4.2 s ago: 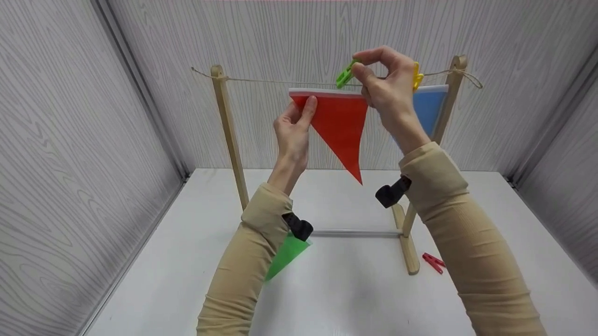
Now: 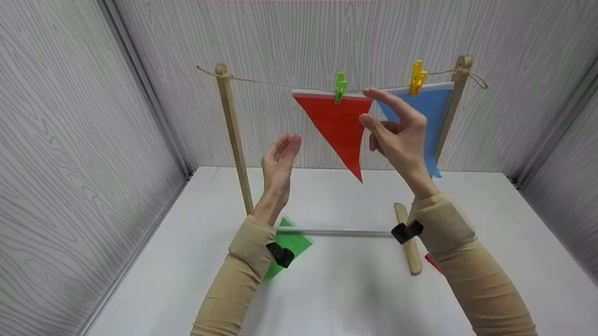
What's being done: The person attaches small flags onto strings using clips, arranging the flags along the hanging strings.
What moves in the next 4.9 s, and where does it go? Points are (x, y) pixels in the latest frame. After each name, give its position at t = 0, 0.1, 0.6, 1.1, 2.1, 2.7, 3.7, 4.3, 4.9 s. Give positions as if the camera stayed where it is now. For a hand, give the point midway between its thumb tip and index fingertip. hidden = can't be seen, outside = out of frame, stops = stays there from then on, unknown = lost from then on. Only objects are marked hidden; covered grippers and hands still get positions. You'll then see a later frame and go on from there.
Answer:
left hand: (290, 136) (286, 145) (284, 184) (286, 203) (287, 223) (287, 233) (285, 237) (287, 237) (291, 241)
right hand: (361, 102) (366, 115) (379, 166) (375, 189) (393, 216) (414, 229) (432, 251) (435, 260) (438, 264)

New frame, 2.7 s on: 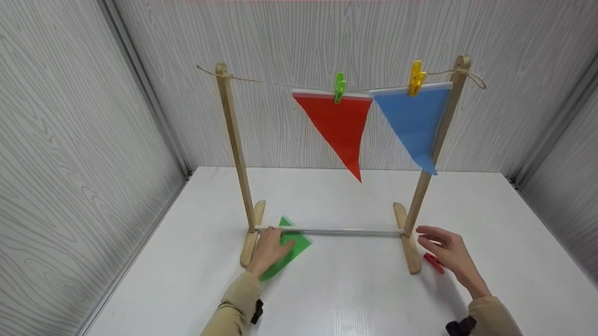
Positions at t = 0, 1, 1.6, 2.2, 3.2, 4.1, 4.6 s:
green triangular flag: (289, 249) (289, 248) (290, 247) (295, 248) (299, 250) (296, 258) (297, 258)
right hand: (413, 229) (431, 251) (434, 260) (437, 264) stops

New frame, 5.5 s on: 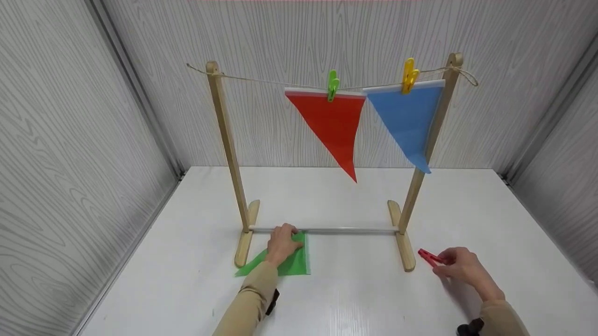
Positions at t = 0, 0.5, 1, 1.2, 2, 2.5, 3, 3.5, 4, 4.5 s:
green triangular flag: (289, 261) (284, 261) (281, 257) (284, 255) (295, 237) (293, 220) (286, 208) (279, 199) (272, 188) (266, 173)
red clothespin: (430, 257) (430, 255) (430, 249) (430, 245) (413, 237) (405, 225) (395, 211) (386, 195) (375, 179) (362, 160)
left hand: (296, 233) (290, 233) (291, 230) (291, 223) (283, 206) (274, 198) (262, 186) (252, 175) (243, 164) (235, 150)
right hand: (432, 260) (432, 256) (433, 248) (431, 243) (416, 234) (409, 223) (401, 210) (392, 191) (382, 173) (369, 153)

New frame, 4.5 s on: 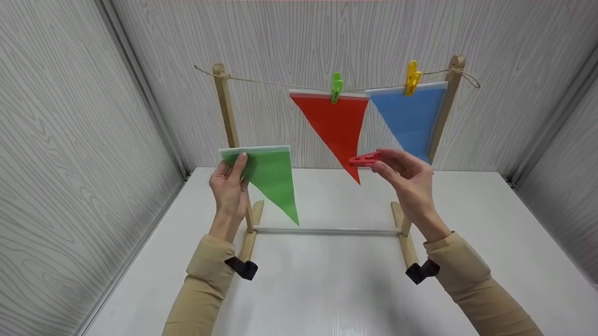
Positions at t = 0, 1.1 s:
green triangular flag: (270, 174) (264, 146)
red clothespin: (365, 161) (313, 112)
left hand: (240, 150) (234, 120)
right hand: (372, 154) (319, 101)

